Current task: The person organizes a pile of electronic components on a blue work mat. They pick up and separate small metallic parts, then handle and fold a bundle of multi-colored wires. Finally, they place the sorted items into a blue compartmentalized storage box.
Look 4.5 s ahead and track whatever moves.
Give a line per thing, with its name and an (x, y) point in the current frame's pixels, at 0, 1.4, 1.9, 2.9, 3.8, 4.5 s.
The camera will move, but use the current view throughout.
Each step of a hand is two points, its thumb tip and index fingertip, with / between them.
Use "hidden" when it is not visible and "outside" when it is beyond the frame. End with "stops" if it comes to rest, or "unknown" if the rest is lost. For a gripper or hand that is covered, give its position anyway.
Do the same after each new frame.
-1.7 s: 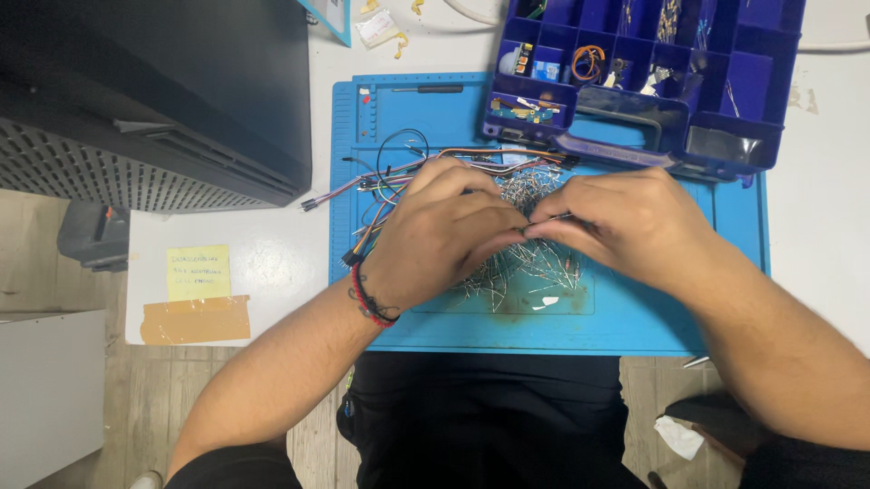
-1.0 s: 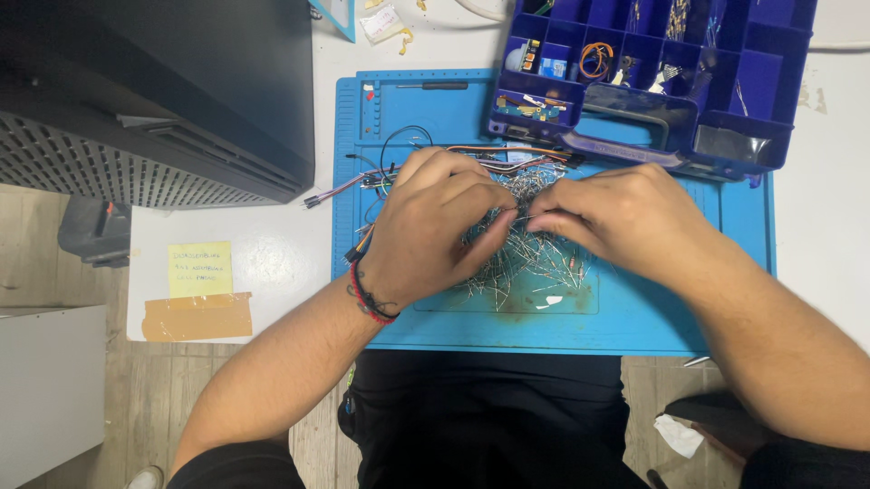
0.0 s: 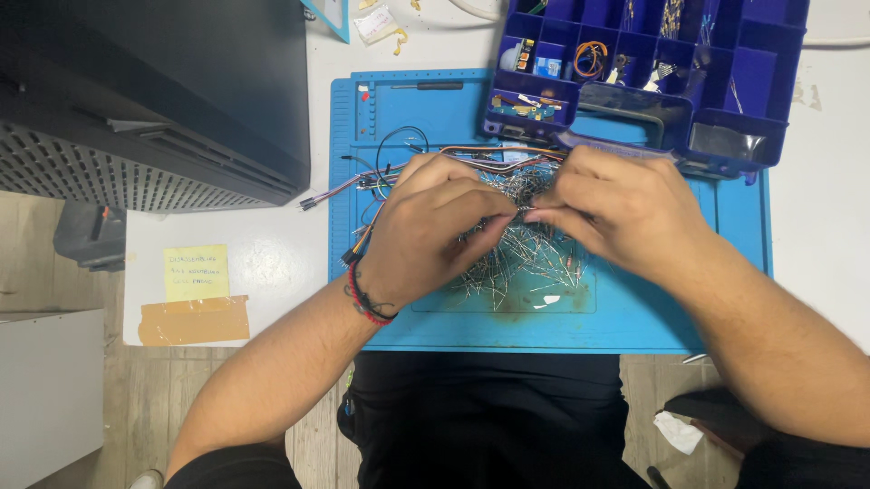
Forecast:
left hand: (509, 212)/(510, 216) (513, 218)/(523, 198) (516, 230)/(518, 203) (510, 221)/(511, 214) (499, 199)/(488, 162) (436, 162)/(431, 138)
right hand: (529, 214)/(551, 204) (529, 221)/(540, 193) (525, 220)/(543, 200) (524, 221)/(529, 210) (748, 62)/(747, 60) (588, 164)/(576, 129)

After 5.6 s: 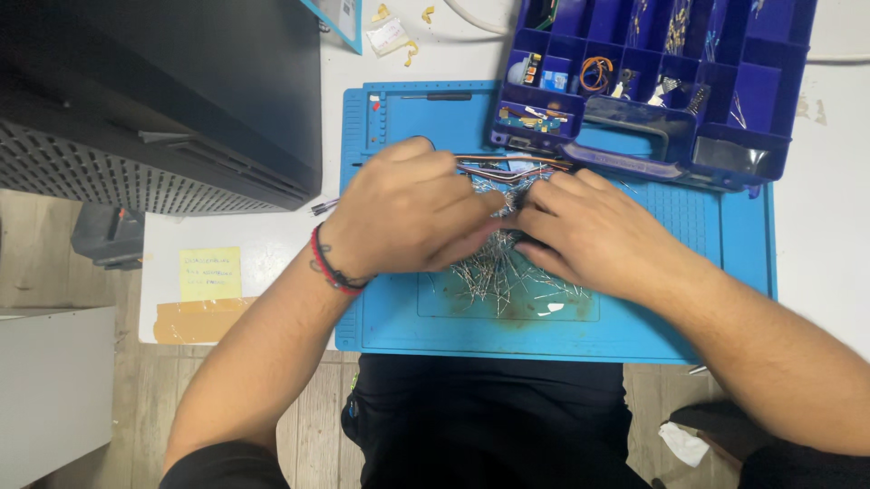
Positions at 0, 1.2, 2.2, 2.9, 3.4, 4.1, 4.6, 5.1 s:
small resistor with thin leads: hidden (527, 198) (543, 187) (544, 206) stops
left hand: (505, 221)/(482, 208) (524, 211)/(525, 201) (518, 207)/(523, 207) (532, 217)/(537, 208) (526, 207)/(535, 200) (525, 208)/(539, 201) (525, 198)/(536, 190) (531, 206)/(539, 198)
right hand: (520, 247)/(520, 226) (534, 205)/(530, 190) (556, 191)/(558, 183) (549, 194)/(555, 196) stops

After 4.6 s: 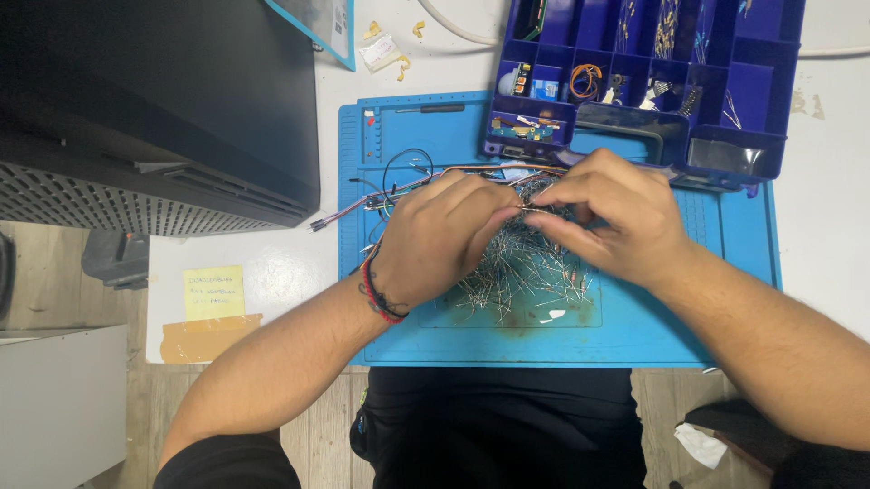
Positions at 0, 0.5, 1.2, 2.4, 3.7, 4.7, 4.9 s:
left hand: (513, 206)/(524, 197) (519, 213)/(527, 205) (513, 210)/(521, 200) (520, 220)/(530, 211) (526, 227)/(537, 217) stops
right hand: (531, 208)/(537, 204) (534, 204)/(539, 204) (531, 203)/(535, 208) (533, 216)/(541, 209) (533, 224)/(543, 216) stops

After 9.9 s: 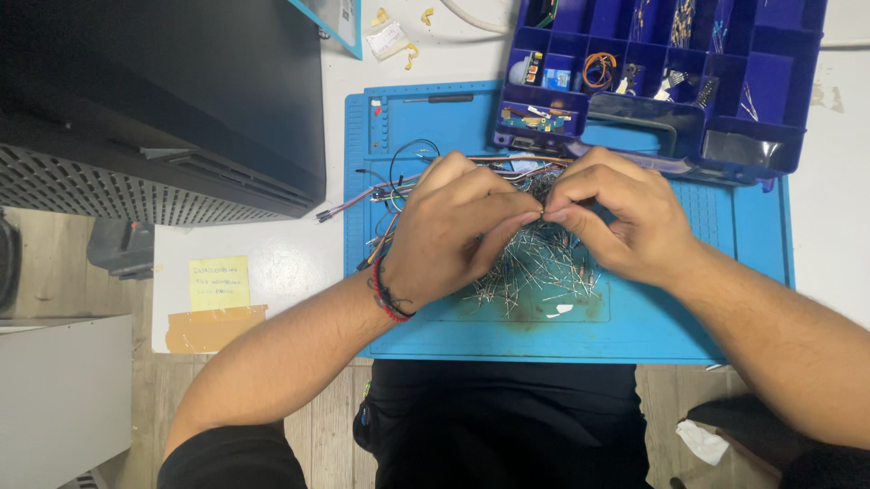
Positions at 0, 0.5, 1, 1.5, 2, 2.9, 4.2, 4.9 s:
left hand: (530, 215)/(541, 209) (527, 210)/(532, 204) (528, 212)/(533, 206) (530, 213)/(538, 204) (530, 215)/(541, 207) (530, 219)/(542, 208) (546, 255)/(501, 251) (533, 248)/(513, 210)
right hand: (548, 206)/(548, 213) (542, 198)/(549, 201) (539, 201)/(541, 206) (541, 203)/(545, 209) (535, 210)/(541, 211) (540, 208)/(546, 210) outside/(691, 13) (575, 164)/(587, 152)

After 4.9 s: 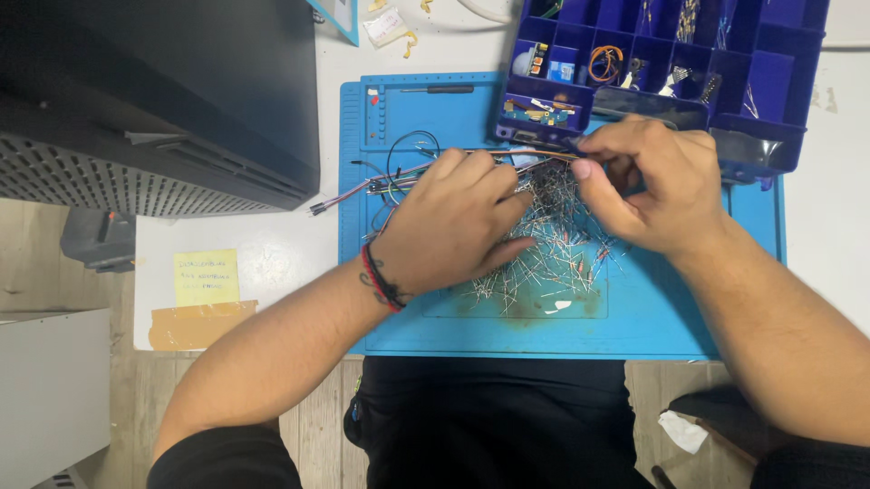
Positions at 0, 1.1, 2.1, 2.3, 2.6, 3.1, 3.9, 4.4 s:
small resistor with thin leads: hidden (531, 200) (552, 181) (591, 152) hidden hidden hidden hidden
left hand: (533, 244)/(514, 205) (521, 198)/(513, 206) (525, 197)/(527, 200) (523, 195)/(525, 197) (532, 200)/(533, 199) (535, 203)/(537, 199) (536, 207)/(535, 183) (542, 215)/(541, 197)
right hand: (579, 158)/(592, 146) (538, 204)/(540, 188) (562, 176)/(563, 176) (600, 149)/(621, 146) (770, 14)/(794, 21) outside/(843, 27) (518, 210)/(536, 141) (647, 48)/outside

